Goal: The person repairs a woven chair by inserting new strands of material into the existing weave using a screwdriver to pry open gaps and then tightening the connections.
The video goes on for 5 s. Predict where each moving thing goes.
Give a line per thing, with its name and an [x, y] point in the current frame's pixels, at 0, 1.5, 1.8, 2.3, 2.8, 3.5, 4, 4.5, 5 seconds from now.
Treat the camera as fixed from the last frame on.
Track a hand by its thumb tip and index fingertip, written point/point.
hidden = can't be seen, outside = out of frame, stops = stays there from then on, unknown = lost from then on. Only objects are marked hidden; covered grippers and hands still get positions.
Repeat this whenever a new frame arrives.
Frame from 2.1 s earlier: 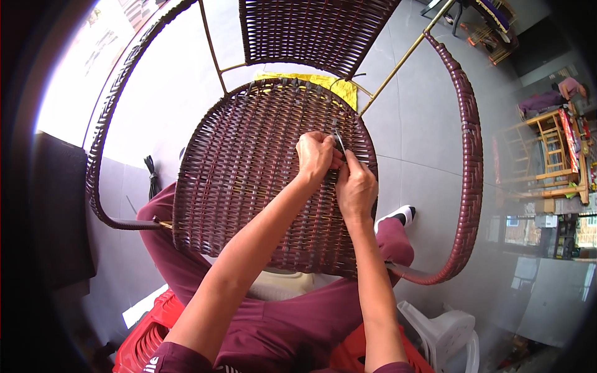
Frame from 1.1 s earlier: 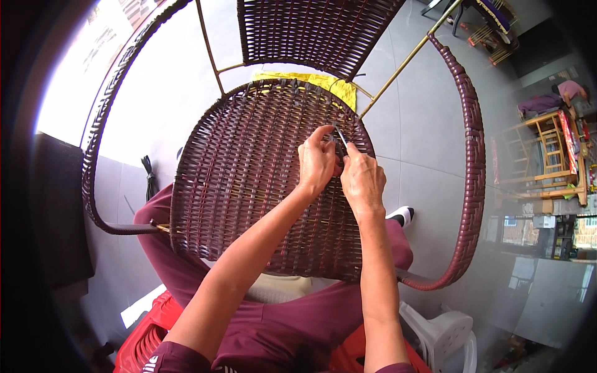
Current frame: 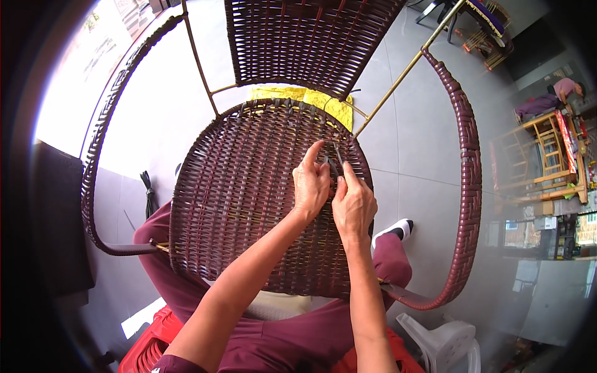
screwdriver with yellow and black handle: [342, 165] [369, 85] [377, 65] [383, 52] [380, 167] [356, 189] [356, 182] [324, 182] [332, 197]
dark plastic rattan strand: [328, 162] [338, 129] [343, 120] [345, 111] [341, 109] [338, 93] [317, 182] [309, 193] [319, 185]
left hand: [326, 166]/[322, 146] [329, 160]/[327, 149] [328, 153]/[325, 142] [335, 143]/[331, 134] [337, 124]/[331, 128] [337, 98]/[341, 108] [303, 182]/[306, 197] [282, 186]/[287, 194] [326, 142]/[328, 152]
right hand: [341, 178]/[348, 164] [354, 85]/[354, 90] [359, 67]/[360, 70] [362, 52]/[363, 56] [364, 160]/[365, 158] [351, 188]/[354, 188] [347, 185]/[355, 181] [313, 187]/[314, 177] [310, 198]/[311, 193]

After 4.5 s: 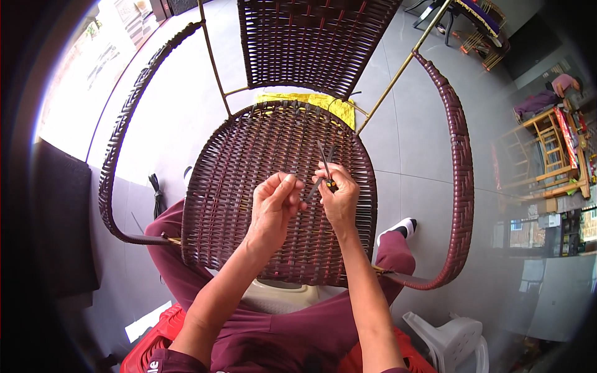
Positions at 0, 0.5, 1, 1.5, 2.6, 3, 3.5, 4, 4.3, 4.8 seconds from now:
screwdriver with yellow and black handle: [328, 175] [336, 190] [355, 179] [347, 164] [341, 160] stops
dark plastic rattan strand: [315, 185] [324, 179] [331, 152] [331, 152] [332, 152] [333, 151] [332, 154] [333, 165] [334, 164] [331, 157]
left hand: [291, 176]/[296, 183] [329, 139]/[332, 149] [328, 149]/[332, 156] [328, 147]/[332, 155] [328, 146]/[330, 157] [327, 146]/[330, 156] [327, 145]/[326, 155] [327, 141]/[328, 152] [330, 139]/[331, 151] [326, 148]/[329, 155]
right hand: [319, 180]/[320, 171] [316, 191]/[317, 187] [345, 182]/[345, 176] [349, 172]/[352, 167] [346, 173]/[347, 160] stops

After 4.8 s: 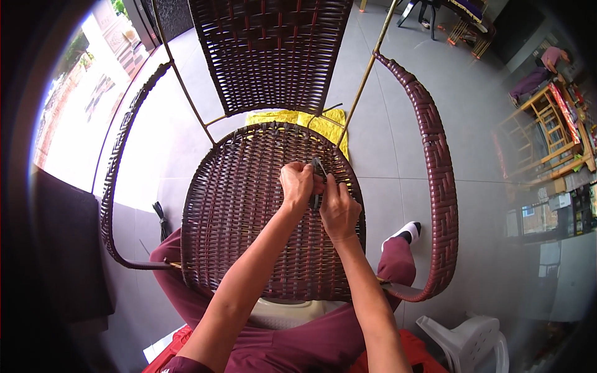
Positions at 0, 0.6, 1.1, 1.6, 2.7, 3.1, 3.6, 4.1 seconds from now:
dark plastic rattan strand: [316, 173] [316, 166] [315, 165] [315, 165] [316, 164] [314, 161] stops
left hand: [310, 164]/[315, 171] [312, 164]/[313, 171] [314, 165]/[314, 157] [316, 166]/[316, 158] [312, 167]/[313, 158] [312, 165]/[307, 157] [312, 166]/[310, 155] [313, 168]/[312, 156]
right hand: [332, 190]/[333, 174] [335, 185]/[337, 183] [333, 178]/[337, 180] [332, 183]/[333, 170] [332, 184]/[332, 170] unknown

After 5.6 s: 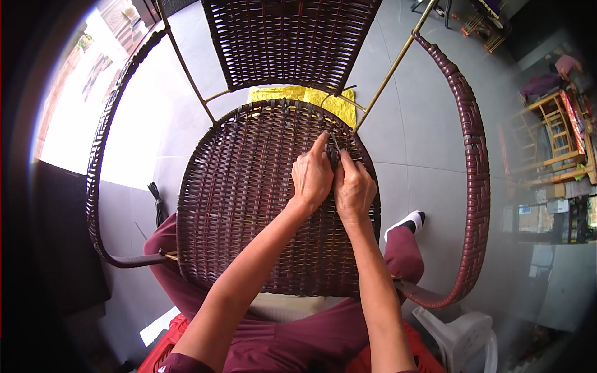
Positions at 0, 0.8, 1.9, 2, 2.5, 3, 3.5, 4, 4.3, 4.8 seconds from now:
screwdriver with yellow and black handle: [339, 151] [346, 152] [348, 145] [345, 143] [343, 142] [340, 144] [340, 145] [340, 146] [341, 145] [350, 145]
right hand: [342, 164]/[345, 151] [346, 164]/[350, 152] [352, 151]/[353, 150] [352, 153]/[352, 151] [351, 154]/[349, 148] [345, 159]/[346, 144] [346, 155]/[347, 145] [345, 157]/[346, 145] [346, 159]/[347, 147] [354, 158]/[355, 150]

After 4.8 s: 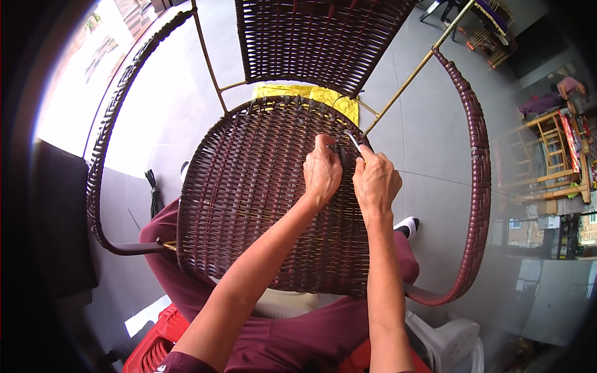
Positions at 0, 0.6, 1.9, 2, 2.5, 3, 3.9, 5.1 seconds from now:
screwdriver with yellow and black handle: [358, 147] [358, 148] [355, 136] [355, 136] [347, 125] [357, 135] [369, 156] [354, 135]
left hand: [331, 154]/[328, 143] [333, 154]/[331, 145] [333, 155]/[334, 129] [333, 154]/[335, 129] [339, 154]/[340, 131] [334, 155]/[334, 136] [332, 148]/[330, 143] [335, 155]/[338, 134]
right hand: [361, 160]/[363, 153] [367, 153]/[364, 155] [367, 145]/[365, 146] [367, 141]/[366, 144] [355, 126]/[357, 130] [366, 136]/[366, 136] [353, 152]/[359, 158] [365, 138]/[365, 142]

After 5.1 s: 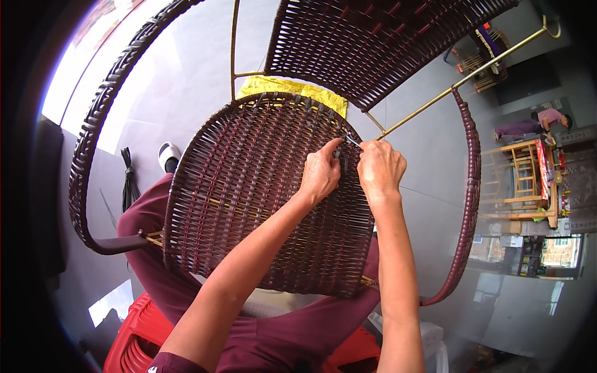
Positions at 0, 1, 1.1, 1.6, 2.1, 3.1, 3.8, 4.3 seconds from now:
screwdriver with yellow and black handle: [358, 145] [374, 137] [374, 137] [367, 145] [361, 169] [363, 158] [358, 147] [357, 149]
dark plastic rattan strand: [338, 155] [343, 155] [341, 156] [349, 168] [338, 164] [339, 160] stops
left hand: [334, 161]/[339, 141] [337, 160]/[335, 143] [336, 159]/[334, 142] [341, 158]/[336, 148] [335, 158]/[336, 163] [336, 158]/[339, 164] stops
right hand: [368, 151]/[367, 153] [381, 139]/[379, 136] [382, 137]/[382, 139] [365, 151]/[367, 161] [341, 168]/[343, 170] [364, 166]/[366, 155] [368, 157]/[367, 158] [366, 161]/[366, 160]

